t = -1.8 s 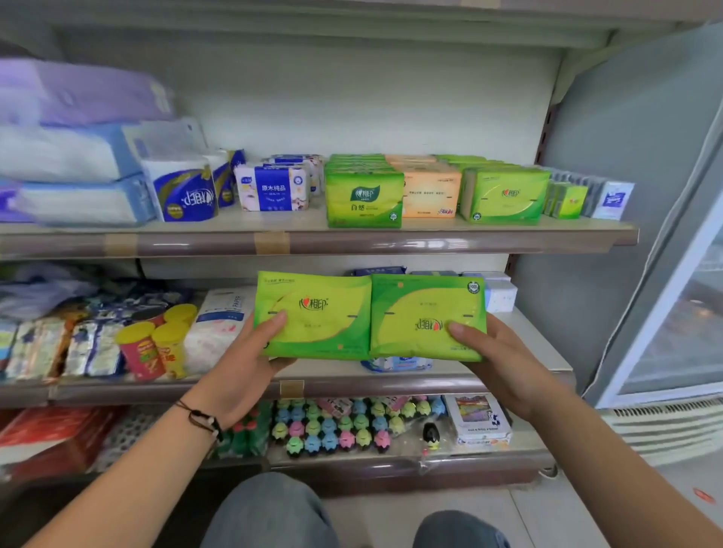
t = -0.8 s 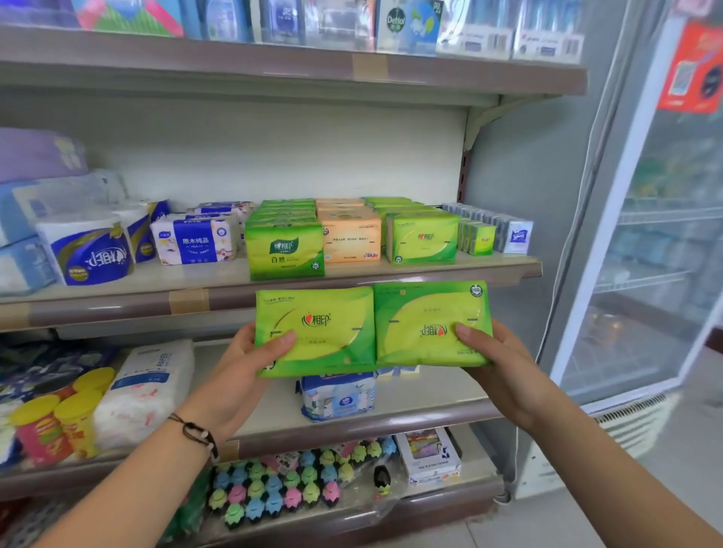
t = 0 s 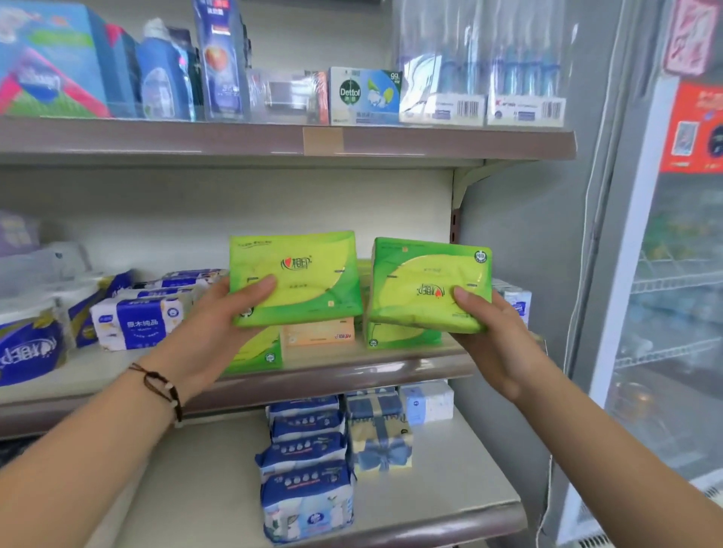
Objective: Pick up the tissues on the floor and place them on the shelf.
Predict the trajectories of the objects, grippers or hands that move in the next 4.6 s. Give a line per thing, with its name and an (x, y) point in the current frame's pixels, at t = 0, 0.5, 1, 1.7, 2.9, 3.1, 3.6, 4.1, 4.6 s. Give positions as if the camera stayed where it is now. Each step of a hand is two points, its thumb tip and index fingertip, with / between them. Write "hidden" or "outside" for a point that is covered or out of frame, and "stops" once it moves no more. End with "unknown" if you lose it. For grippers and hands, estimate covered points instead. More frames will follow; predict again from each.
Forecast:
green tissue pack: (296, 277) (307, 246) (325, 243) (336, 242) (353, 243) (355, 246) (385, 243) (387, 246) (380, 249)
green tissue pack: (430, 285) (409, 237) (386, 242) (377, 242) (399, 241) stops
left hand: (276, 278)/(283, 268) (292, 250)/(310, 249) (324, 247)/(325, 251) (336, 246)/(330, 250) (346, 247)/(328, 244) (348, 252)/(346, 247) (372, 249)/(354, 241) (346, 234)/(324, 225) (345, 239)/(322, 220)
right hand: (454, 291)/(440, 282) (421, 237)/(420, 234) (394, 236)/(397, 237) (385, 242)/(395, 235) (419, 211)/(409, 216) (427, 215)/(413, 220) (404, 246)/(395, 239) (401, 253)/(399, 243) (388, 252)/(389, 245)

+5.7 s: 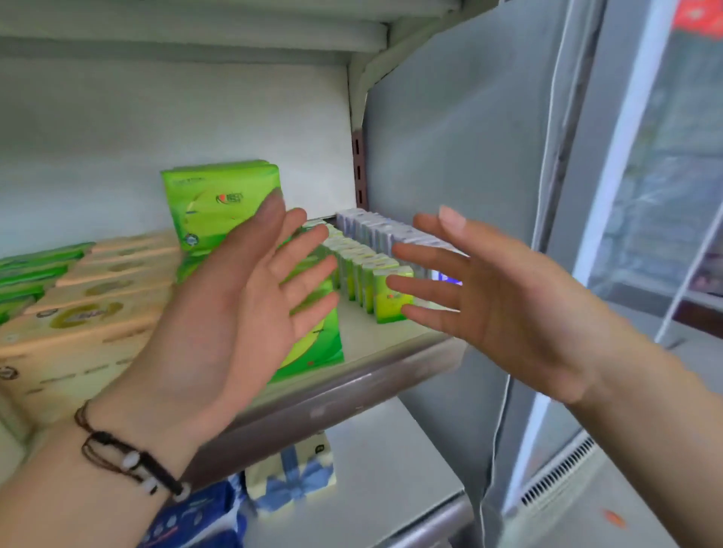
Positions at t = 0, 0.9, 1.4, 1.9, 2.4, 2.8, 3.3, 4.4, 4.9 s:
left hand: (291, 214)/(315, 211) outside outside outside outside outside unknown
right hand: (436, 231)/(402, 229) outside outside outside outside outside unknown

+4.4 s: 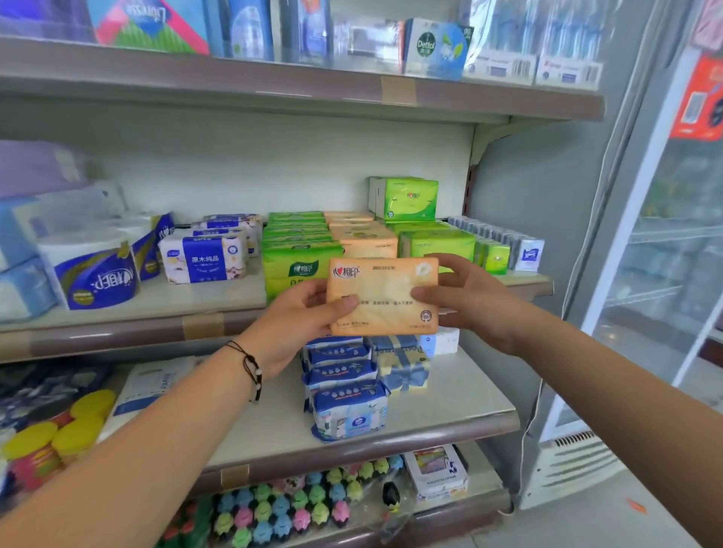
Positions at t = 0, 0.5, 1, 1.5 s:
orange tissue pack: (383, 296) (395, 263) (376, 261) (375, 265)
left hand: (354, 304)/(351, 287) (369, 257)/(372, 247) (337, 229)/(343, 243) (327, 235)/(336, 250)
right hand: (413, 294)/(416, 263) (414, 261)/(421, 231) (395, 260)/(405, 231) (395, 268)/(412, 237)

